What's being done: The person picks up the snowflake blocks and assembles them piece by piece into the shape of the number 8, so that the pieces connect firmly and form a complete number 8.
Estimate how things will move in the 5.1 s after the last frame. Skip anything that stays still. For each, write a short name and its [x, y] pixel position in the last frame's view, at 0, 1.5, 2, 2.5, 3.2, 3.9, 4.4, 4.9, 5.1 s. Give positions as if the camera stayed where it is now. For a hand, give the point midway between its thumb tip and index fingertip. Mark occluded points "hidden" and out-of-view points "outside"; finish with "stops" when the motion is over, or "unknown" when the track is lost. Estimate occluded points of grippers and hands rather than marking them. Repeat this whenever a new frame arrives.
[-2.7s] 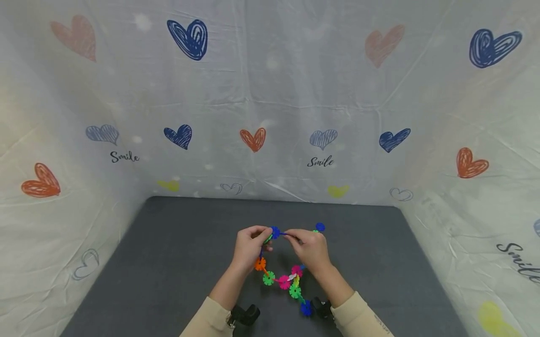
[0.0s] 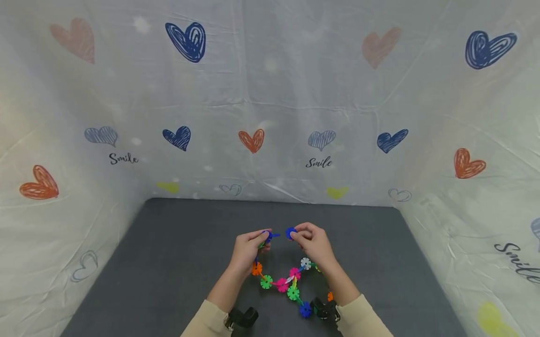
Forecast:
blue snowflake block: [276, 236] [275, 237] [274, 238] [273, 247] hidden hidden hidden hidden hidden
blue snowflake block: [291, 233] [283, 235] [282, 236] [279, 246] [272, 238] [272, 239] stops
green snowflake block: hidden hidden hidden hidden [318, 242] [283, 242] stops
left hand: [268, 231] [273, 235] [273, 235] [274, 239] [267, 236] [265, 239] [266, 241] stops
right hand: [291, 233] [284, 236] [283, 235] [309, 231] [320, 239] [284, 242] [280, 246] stops

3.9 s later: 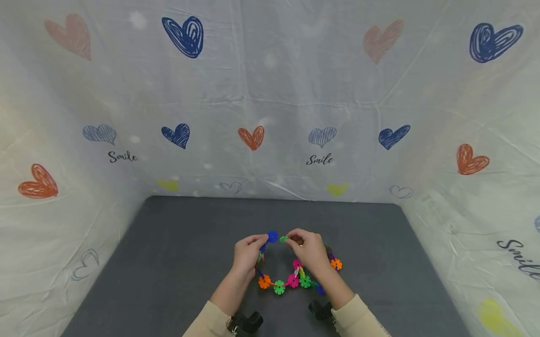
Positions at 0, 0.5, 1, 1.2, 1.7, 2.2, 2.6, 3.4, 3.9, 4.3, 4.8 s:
green snowflake block: [284, 240] [283, 241] [283, 242] [283, 242] [283, 243] [281, 242] [282, 244] [284, 249] [283, 251] [282, 250] [280, 248]
white snowflake block: [304, 235] [304, 235] [304, 235] [304, 235] [304, 235] [304, 235] [304, 235] [304, 235] [304, 235] [304, 232] [293, 242]
left hand: [265, 237] [266, 238] [270, 240] [270, 240] [269, 241] [268, 240] [271, 242] [277, 244] [279, 250] [277, 249] [275, 245]
right hand: [284, 240] [281, 244] [282, 244] [282, 245] [281, 247] [279, 245] [282, 247] [310, 235] [304, 235] [305, 230] [293, 239]

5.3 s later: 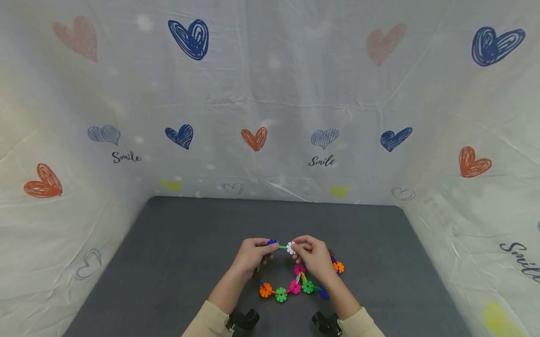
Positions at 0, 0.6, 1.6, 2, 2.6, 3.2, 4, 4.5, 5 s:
blue snowflake block: [272, 242] [272, 241] hidden hidden [269, 265] stops
green snowflake block: [282, 247] [282, 246] hidden hidden [274, 258] stops
white snowflake block: [291, 247] [290, 247] [289, 263] [286, 261] [281, 254] stops
blue snowflake block: hidden hidden [311, 241] [308, 242] [304, 228] [288, 248] stops
left hand: [277, 244] [276, 243] [282, 262] [284, 260] [278, 254] [272, 249] stops
right hand: [290, 245] [290, 245] [308, 237] [309, 239] [305, 231] [290, 250] [286, 254] stops

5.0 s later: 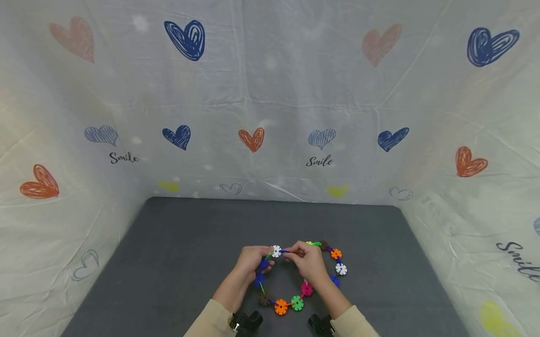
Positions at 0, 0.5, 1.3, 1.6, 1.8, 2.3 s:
multicolored snowflake block assembly: [303, 274] [300, 270] [289, 265] stops
blue snowflake block: [284, 252] [277, 252] [282, 266] [282, 268] [282, 265] [282, 261]
left hand: [272, 249] [265, 252] [277, 265] [277, 267] [277, 264] [278, 262]
right hand: [284, 254] [292, 258] [287, 266] stops

